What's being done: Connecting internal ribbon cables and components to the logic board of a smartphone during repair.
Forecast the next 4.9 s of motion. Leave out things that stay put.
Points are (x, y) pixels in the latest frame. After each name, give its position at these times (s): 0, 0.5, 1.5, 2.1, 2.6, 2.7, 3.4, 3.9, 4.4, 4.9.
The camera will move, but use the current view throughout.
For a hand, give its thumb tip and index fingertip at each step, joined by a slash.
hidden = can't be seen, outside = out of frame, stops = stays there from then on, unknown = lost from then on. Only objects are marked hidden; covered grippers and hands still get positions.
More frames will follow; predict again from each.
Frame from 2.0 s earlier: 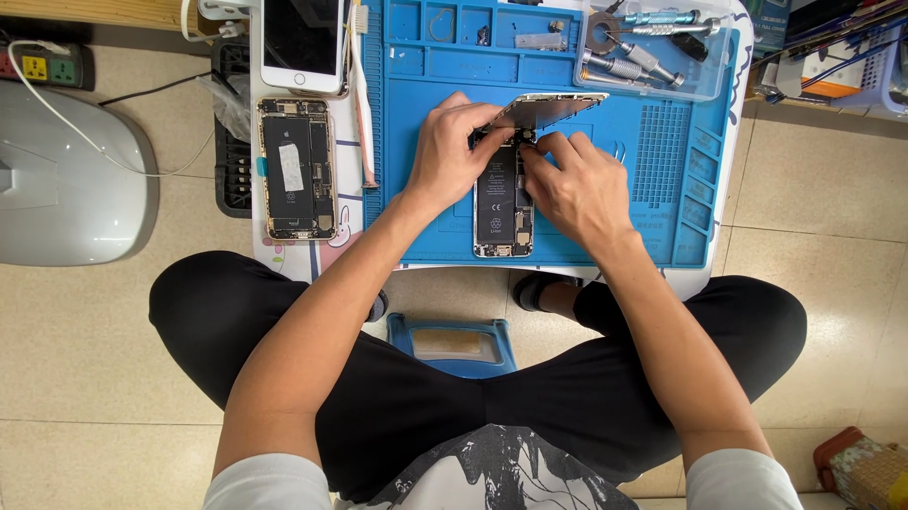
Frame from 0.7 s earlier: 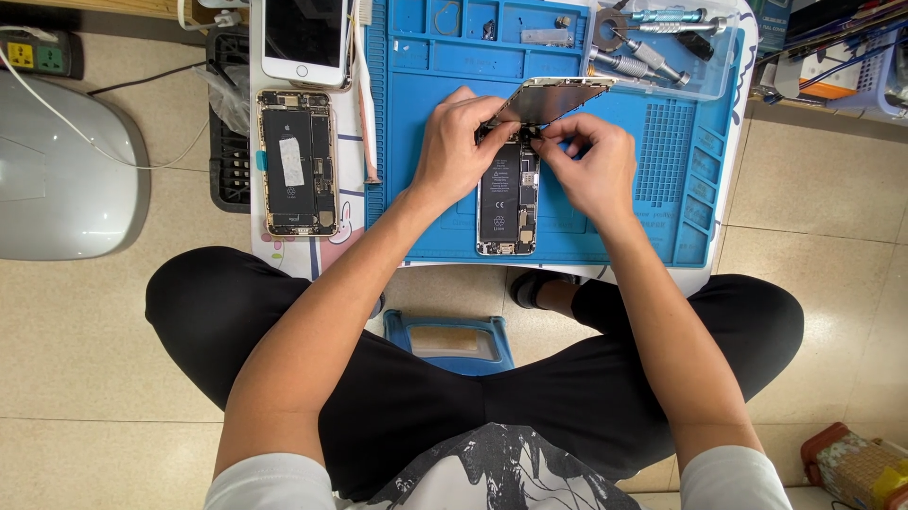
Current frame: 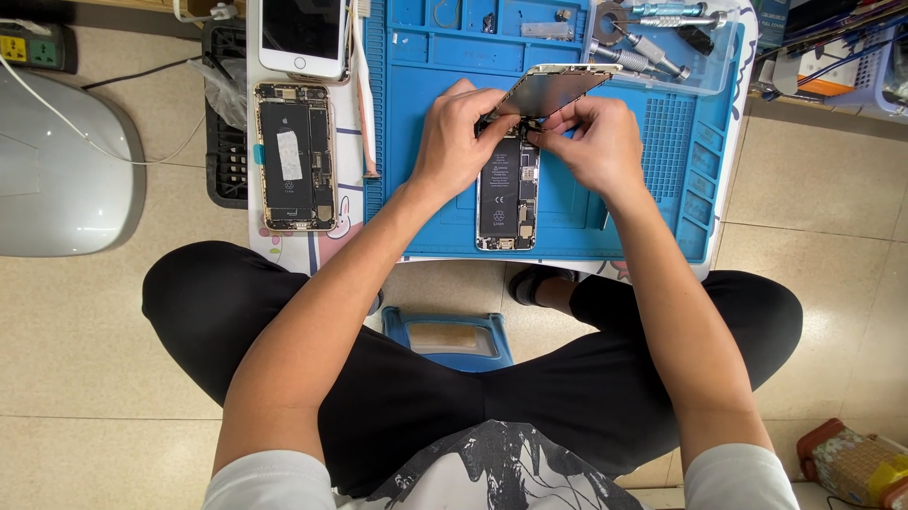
right hand: (531, 135)/(548, 133) (530, 134)/(556, 147) (536, 134)/(554, 134) (538, 135)/(556, 141) (534, 138)/(557, 140) (533, 138)/(558, 140) (538, 136)/(555, 146) (552, 133)/(563, 147) (540, 137)/(559, 145) (533, 137)/(557, 137)

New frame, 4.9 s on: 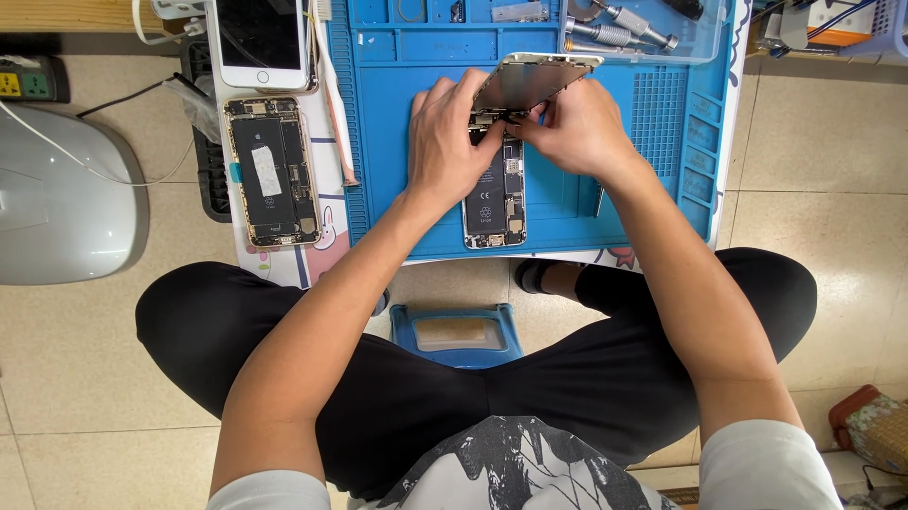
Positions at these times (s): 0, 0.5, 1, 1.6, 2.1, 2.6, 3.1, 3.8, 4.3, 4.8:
white phone display panel with metal backing: (531, 82) (525, 78) (522, 71) (523, 72) (521, 75) (522, 71) (521, 77) (523, 70) (521, 67) (514, 64)
left hand: (500, 121)/(491, 91) (501, 120)/(483, 89) (498, 116)/(479, 87) (503, 123)/(480, 86) (503, 121)/(477, 84) (497, 118)/(475, 77) (497, 117)/(476, 88) (504, 123)/(475, 74) (503, 119)/(473, 75) (501, 117)/(475, 88)
right hand: (515, 126)/(539, 125) (522, 130)/(541, 136) (517, 124)/(538, 131) (518, 126)/(541, 135) (532, 127)/(542, 134) (533, 123)/(541, 132) (528, 126)/(541, 134) (534, 123)/(540, 130) (518, 125)/(534, 124) (513, 119)/(532, 121)

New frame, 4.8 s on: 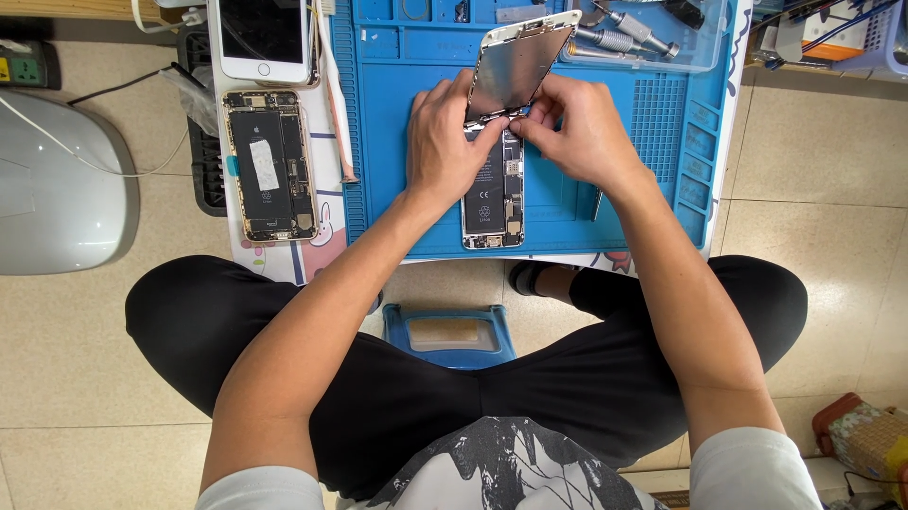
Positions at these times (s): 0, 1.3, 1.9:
white phone display panel with metal backing: (518, 67) (528, 112) (530, 119)
metal tweezers: (597, 205) (553, 143) (543, 143)
left hand: (503, 119)/(478, 89) (506, 113)/(496, 100) (495, 123)/(499, 95)
right hand: (515, 121)/(534, 124) (542, 141)/(534, 130) (542, 140)/(533, 134)

